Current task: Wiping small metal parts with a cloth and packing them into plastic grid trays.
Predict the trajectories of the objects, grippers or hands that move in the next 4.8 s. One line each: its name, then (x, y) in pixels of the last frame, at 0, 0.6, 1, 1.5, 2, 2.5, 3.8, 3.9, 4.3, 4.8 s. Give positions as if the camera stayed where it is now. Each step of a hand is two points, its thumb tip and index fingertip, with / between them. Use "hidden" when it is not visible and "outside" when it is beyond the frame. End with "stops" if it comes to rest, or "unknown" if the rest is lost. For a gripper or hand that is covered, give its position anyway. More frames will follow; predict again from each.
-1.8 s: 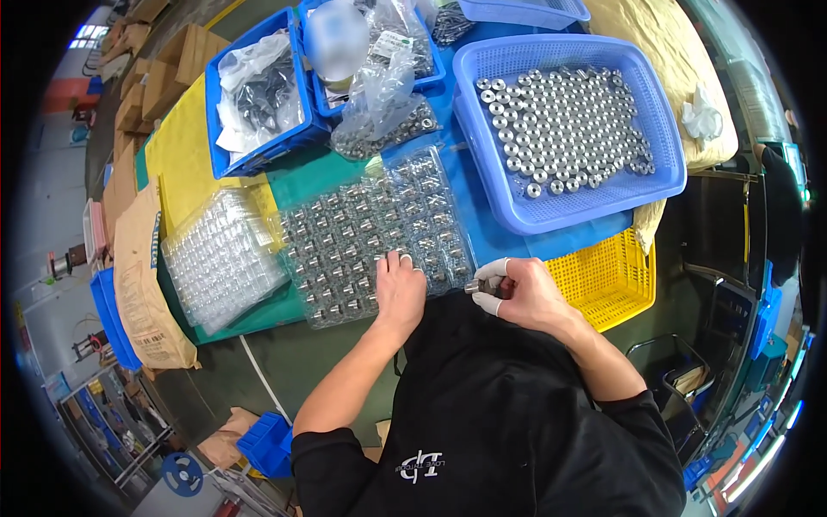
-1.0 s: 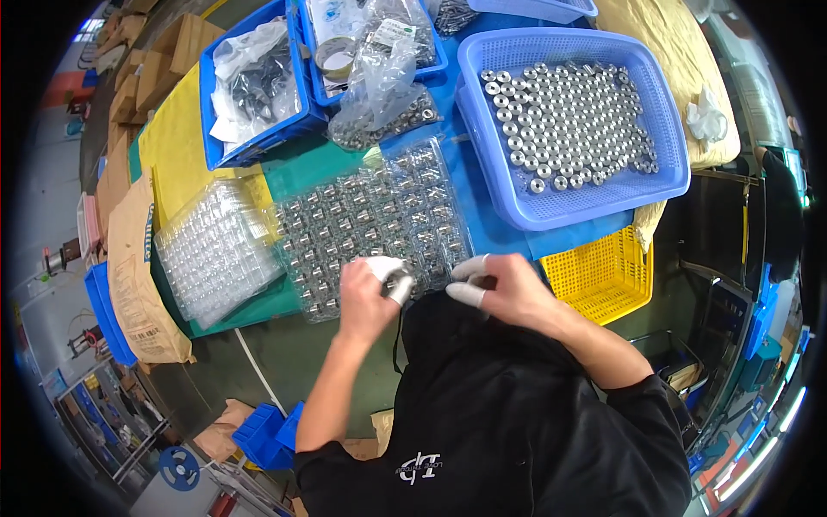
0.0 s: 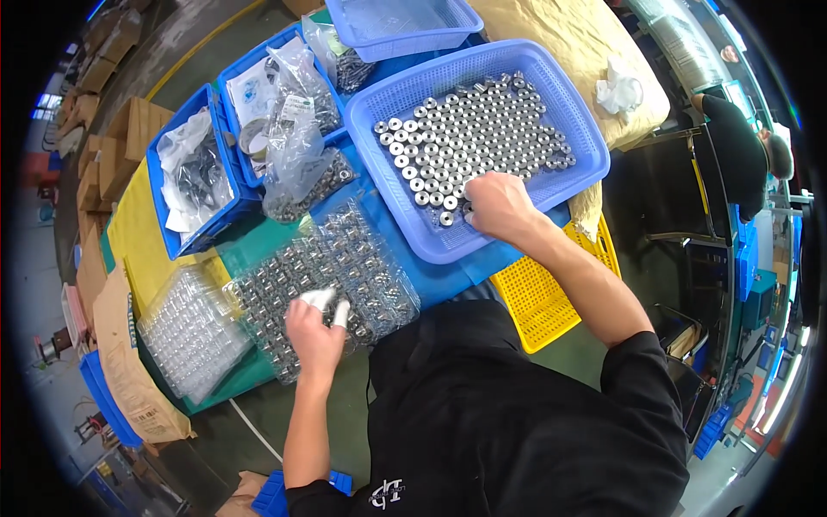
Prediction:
small round steel part: hidden hidden (375, 262) (334, 310) (338, 307) (332, 326) hidden hidden hidden hidden
small round steel part: hidden (462, 212) (492, 199) (454, 254) (428, 284) (436, 306) (331, 300) (329, 289) (329, 292) hidden
left hand: (345, 305)/(334, 292) (440, 214)/(437, 218) (389, 266)/(379, 246) (345, 312)/(333, 299) (348, 310)/(342, 297) (342, 320)/(335, 303) (343, 298)/(330, 288) (342, 291)/(331, 280) (342, 295)/(331, 283) (346, 300)/(327, 273)
right hand: (477, 213)/(480, 204) (474, 214)/(473, 208) (491, 210)/(489, 198) (461, 263)/(458, 246) (438, 295)/(438, 280) (446, 318)/(443, 298) (423, 153)/(430, 139) (426, 152)/(426, 138) (426, 159)/(415, 148) (415, 195)/(407, 181)

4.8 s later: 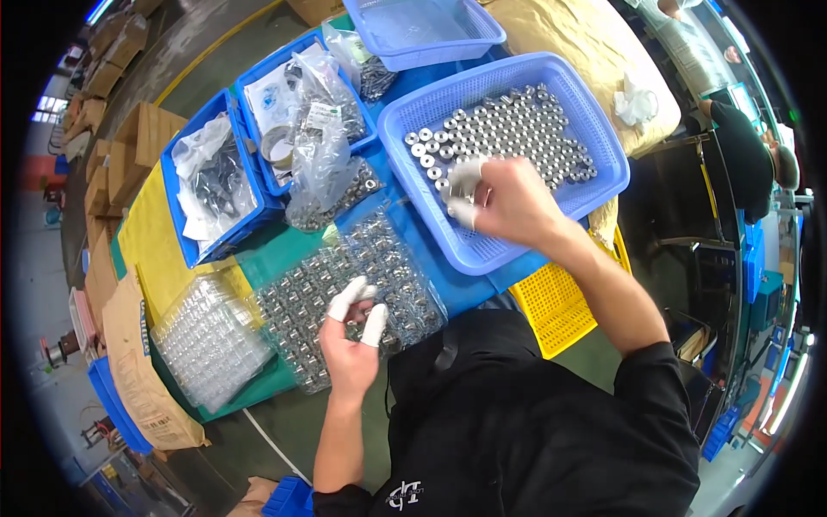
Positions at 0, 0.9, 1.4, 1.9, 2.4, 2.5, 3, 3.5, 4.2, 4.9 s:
small round steel part: (448, 194) (495, 347) (485, 364) (497, 362) (524, 368) (523, 367) (500, 358) (498, 358) (444, 342) (354, 304)
left hand: (385, 307)/(365, 280) (463, 332)/(486, 328) (455, 351)/(472, 335) (467, 370)/(474, 346) (509, 393)/(498, 359) (510, 392)/(497, 356) (469, 362)/(477, 338) (472, 356)/(480, 330) (465, 367)/(440, 335) (365, 298)/(354, 286)
right hand: (459, 205)/(451, 191) (485, 366)/(491, 319) (474, 378)/(478, 334) (497, 395)/(473, 341) (543, 392)/(499, 357) (541, 392)/(498, 357) (503, 390)/(481, 336) (495, 383)/(479, 339) (442, 354)/(440, 350) (440, 338)/(428, 311)

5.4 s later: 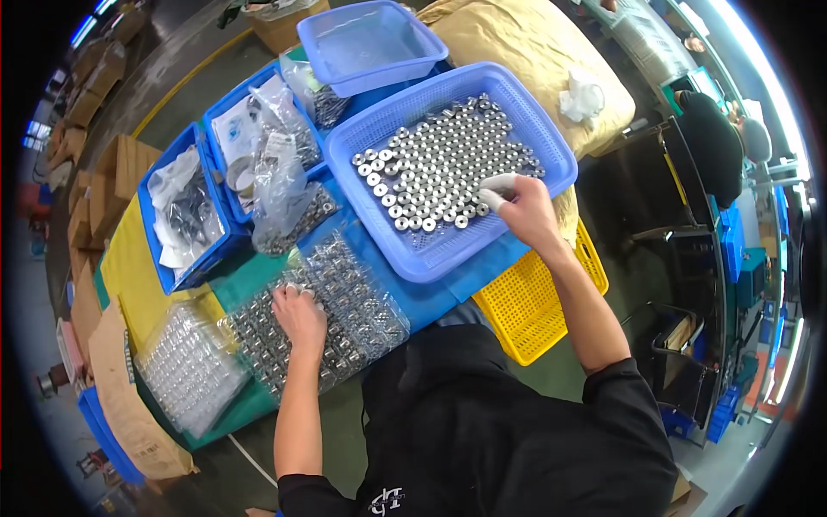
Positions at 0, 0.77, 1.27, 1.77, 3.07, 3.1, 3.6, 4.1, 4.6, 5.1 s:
small round steel part: hidden hidden (396, 224) (303, 289) hidden hidden hidden hidden hidden hidden
small round steel part: hidden hidden hidden (465, 231) (287, 277) (288, 274) hidden hidden hidden hidden
left hand: (313, 307)/(309, 299) (397, 224)/(394, 225) (398, 234)/(383, 223) (310, 293)/(302, 284) (299, 280)/(290, 270) (294, 277)/(286, 267) (297, 278)/(291, 266) (362, 254)/(351, 237) (420, 224)/(418, 224) (429, 237)/(417, 222)
right hand: (485, 194)/(482, 188) (461, 224)/(459, 222) (460, 226)/(465, 220) (469, 237)/(475, 225) (387, 298)/(388, 280) (396, 293)/(397, 275) (472, 240)/(474, 231) (442, 233)/(440, 226) (450, 234)/(449, 225) (464, 228)/(462, 208)

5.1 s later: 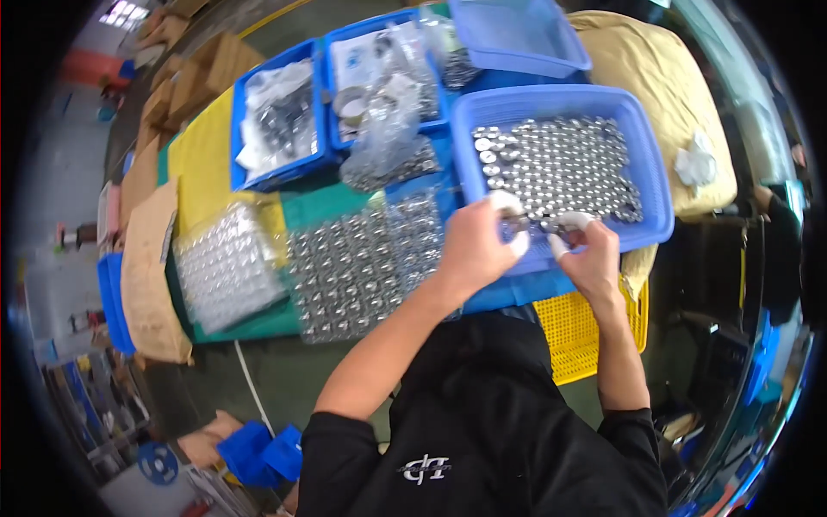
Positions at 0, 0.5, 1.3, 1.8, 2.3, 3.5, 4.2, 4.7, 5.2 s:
small round steel part: (516, 225) (404, 226) hidden hidden hidden hidden hidden hidden hidden
small round steel part: (556, 227) (516, 256) (498, 284) (462, 288) (403, 227) hidden hidden hidden hidden
small round steel part: hidden hidden hidden hidden hidden hidden (538, 212) (562, 236) (492, 292)
left hand: (525, 234)/(518, 214) (414, 236)/(400, 219) (400, 211)/(394, 198) (451, 307)/(453, 282) (406, 227)/(403, 215) (485, 190)/(479, 190) (397, 240)/(387, 228) (404, 249)/(400, 234) (449, 301)/(451, 269)
right hand: (556, 238)/(562, 218) (518, 267)/(525, 250) (499, 296)/(509, 282) (458, 296)/(467, 284) (514, 258)/(519, 246) (525, 218)/(525, 216) (531, 218)/(541, 208) (558, 245)/(565, 238) (488, 303)/(498, 292)

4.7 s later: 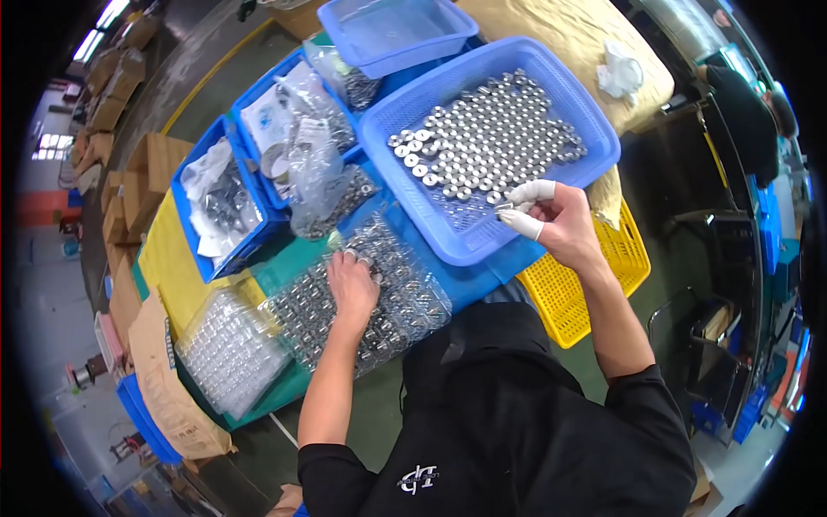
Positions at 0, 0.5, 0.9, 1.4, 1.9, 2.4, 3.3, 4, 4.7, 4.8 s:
small round steel part: (505, 207) (461, 287) (427, 303) (406, 318) (380, 311) (369, 282) (345, 317) (369, 281) hidden hidden
small round steel part: hidden hidden hidden hidden hidden hidden (461, 185) (482, 239) (488, 266) (493, 279)
left hand: (377, 277)/(368, 264) (426, 311)/(414, 282) (426, 318)/(416, 302) (408, 326)/(397, 314) (391, 309)/(378, 296) (379, 286)/(370, 275) (322, 318)/(348, 306) (367, 289)/(364, 282) (387, 289)/(379, 278) (387, 290)/(379, 279)
right hand: (505, 217)/(510, 207) (460, 299)/(467, 285) (425, 317)/(427, 298) (472, 217)/(457, 202) (465, 194)/(454, 181) (467, 196)/(460, 188) (460, 192)/(454, 177) (492, 232)/(479, 236) (505, 258)/(484, 263) (513, 264)/(485, 278)

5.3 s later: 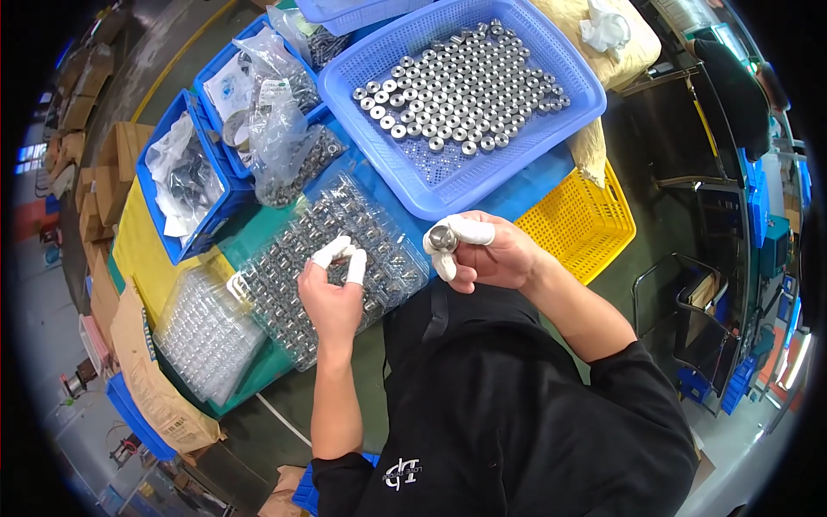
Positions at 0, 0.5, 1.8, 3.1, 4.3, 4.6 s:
small round steel part: (442, 239) (403, 278) (358, 274) hidden hidden hidden
small round steel part: hidden hidden hidden (402, 231) (363, 278) (378, 279)
left hand: (358, 256)/(344, 242) (407, 291)/(397, 276) (369, 272)/(358, 260) (413, 245)/(383, 223) (374, 278)/(361, 268) (388, 286)/(380, 272)
right hand: (462, 217)/(432, 246) (407, 283)/(415, 281) (411, 140)/(414, 134) (417, 206)/(398, 241) (391, 133)/(408, 123) (395, 131)/(408, 122)

